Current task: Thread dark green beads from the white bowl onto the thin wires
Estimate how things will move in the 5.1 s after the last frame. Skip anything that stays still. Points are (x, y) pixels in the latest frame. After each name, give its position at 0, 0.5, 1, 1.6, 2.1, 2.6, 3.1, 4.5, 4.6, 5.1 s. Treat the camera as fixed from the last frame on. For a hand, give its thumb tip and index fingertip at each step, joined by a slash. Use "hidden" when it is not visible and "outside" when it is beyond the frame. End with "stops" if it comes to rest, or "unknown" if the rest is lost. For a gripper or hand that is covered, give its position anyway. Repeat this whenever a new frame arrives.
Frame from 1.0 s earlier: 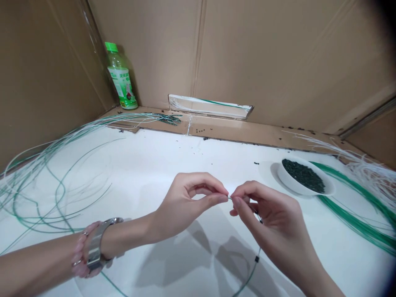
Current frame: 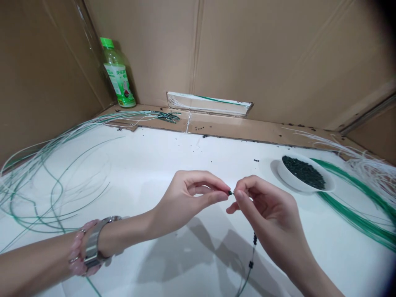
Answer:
thin green and white wire strand with dark beads: (251, 264) (247, 269) (246, 274) (247, 273) (246, 262) (245, 259) (245, 261) (250, 265) (246, 263) (247, 264)
left hand: (229, 196)/(231, 195) (222, 199)/(227, 200) (224, 200)/(228, 200) (225, 197)/(231, 197) (227, 200)/(231, 196) (227, 196)/(226, 198) (228, 194)/(230, 196) (224, 194)/(229, 203) (225, 194)/(228, 202) (226, 192)/(230, 198)
right hand: (234, 189)/(234, 201) (226, 195)/(228, 207) (226, 191)/(226, 205) (227, 192)/(227, 203) (229, 194)/(231, 204) (231, 197)/(234, 206) (229, 196)/(233, 209) (236, 200)/(233, 207) (235, 200)/(235, 208) (233, 199)/(232, 193)

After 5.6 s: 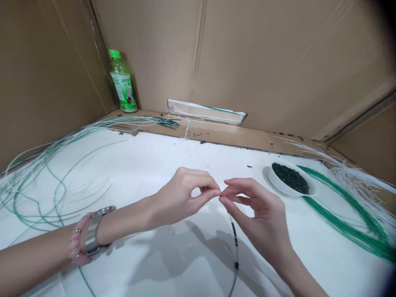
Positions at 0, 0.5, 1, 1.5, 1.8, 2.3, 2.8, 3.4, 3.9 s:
thin green and white wire strand with dark beads: (236, 265) (236, 245) (265, 227) (269, 218) (271, 220) (282, 230) (281, 236) (280, 239) (276, 236)
small dark green bead: hidden hidden hidden hidden hidden (245, 172) (253, 185) (251, 188) (251, 192)
left hand: (219, 190)/(220, 201) (223, 174)/(220, 185) (264, 154)/(255, 164) (254, 165)/(252, 160) (254, 164)/(252, 160) (249, 174)/(241, 173) (258, 189)/(248, 184) (254, 191)/(249, 187) (252, 196)/(254, 194)
right hand: (224, 197)/(225, 187) (224, 194)/(221, 181) (267, 161)/(266, 167) (272, 160)/(270, 166) (270, 161)/(270, 166) (264, 179)/(263, 178) (259, 194)/(273, 178) (257, 195)/(271, 171) (257, 190)/(276, 166)

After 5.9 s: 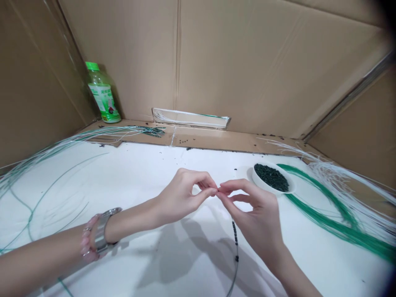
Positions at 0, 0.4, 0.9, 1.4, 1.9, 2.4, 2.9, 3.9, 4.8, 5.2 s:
thin green and white wire strand with dark beads: (237, 258) (242, 264) (247, 246) (251, 224) (256, 228) (258, 228) (260, 233) (258, 236) (265, 257) (263, 259)
left hand: (214, 189)/(217, 196) (218, 185)/(218, 195) (245, 172)/(241, 180) (238, 168)/(236, 163) (242, 166)/(240, 163) (249, 181)/(239, 181) (250, 193)/(245, 187) (253, 192)/(244, 189) (252, 190)/(243, 196) (250, 197)/(247, 194)
right hand: (221, 192)/(221, 192) (225, 190)/(224, 177) (246, 172)/(240, 174) (260, 166)/(256, 171) (264, 166)/(257, 172) (257, 177)/(253, 183) (255, 191)/(255, 199) (249, 195)/(250, 200) (248, 197)/(249, 200) (251, 194)/(251, 200)

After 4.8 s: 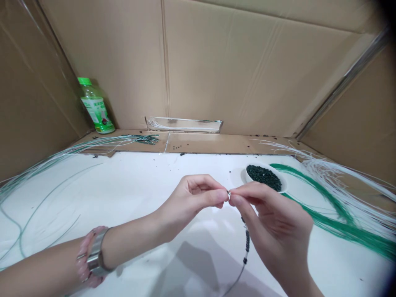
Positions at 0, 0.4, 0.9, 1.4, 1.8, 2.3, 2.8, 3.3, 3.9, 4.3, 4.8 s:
thin green and white wire strand with dark beads: (245, 261) (243, 263) (244, 271) (244, 272) (243, 271) (236, 258) (236, 257) (237, 253) (231, 257) (233, 248) (241, 219)
left hand: (233, 193)/(226, 199) (232, 200)/(230, 197) (231, 202)/(232, 201) (223, 199)/(229, 209) (223, 197)/(224, 203) (223, 190)/(219, 198) (220, 193)/(217, 198) (220, 192)/(219, 198) (215, 186)/(215, 195) (224, 178)/(222, 187) (236, 168)/(234, 166)
right hand: (232, 200)/(231, 203) (234, 197)/(233, 203) (232, 193)/(231, 201) (226, 194)/(228, 200) (227, 191)/(226, 199) (235, 198)/(230, 200) (234, 196)/(227, 201) (231, 195)/(227, 199) (227, 199)/(221, 190) (229, 186)/(226, 186) (264, 164)/(262, 166)

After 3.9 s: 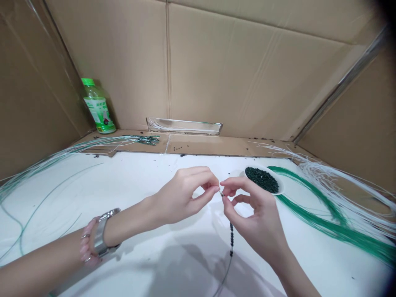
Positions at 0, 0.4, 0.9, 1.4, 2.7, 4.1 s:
thin green and white wire strand with dark beads: (231, 253) (232, 245) (240, 218) (252, 224) (247, 227) (244, 232)
left hand: (216, 186)/(215, 195) (225, 179)/(222, 187) (235, 169)/(233, 168) (236, 171)/(235, 167) (241, 193)/(240, 196) (234, 196)/(236, 199)
right hand: (227, 198)/(221, 190) (229, 186)/(226, 186) (262, 166)/(260, 168) (260, 165)/(255, 170) (240, 199)/(241, 203) (237, 195)/(237, 202)

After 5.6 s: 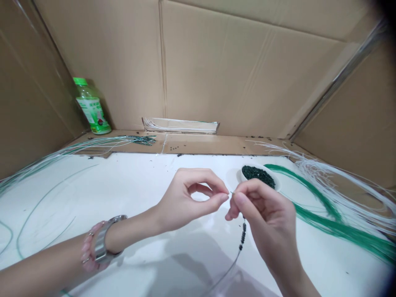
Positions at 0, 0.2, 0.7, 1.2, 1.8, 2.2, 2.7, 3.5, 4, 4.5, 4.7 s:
thin green and white wire strand with dark beads: (241, 247) (245, 246) (245, 247) (247, 249) (247, 250) (250, 253) (249, 253) (243, 249) (238, 250) (237, 244) (233, 238)
left hand: (226, 198)/(227, 200) (231, 194)/(229, 196) (232, 197)/(231, 197) (230, 193)/(230, 196) (230, 194)/(231, 196) (230, 195)/(232, 199) (229, 196)/(232, 200) (230, 196)/(227, 196) (230, 194)/(229, 198) (228, 193)/(232, 195) (227, 189)/(227, 194)
right hand: (235, 192)/(234, 204) (239, 196)/(239, 208) (234, 199)/(237, 210) (234, 201)/(235, 210) (234, 200)/(237, 210) (234, 200)/(236, 208) (233, 200)/(235, 208) (230, 198)/(231, 207) (231, 192)/(230, 204) (230, 198)/(229, 201) (234, 197)/(234, 201)

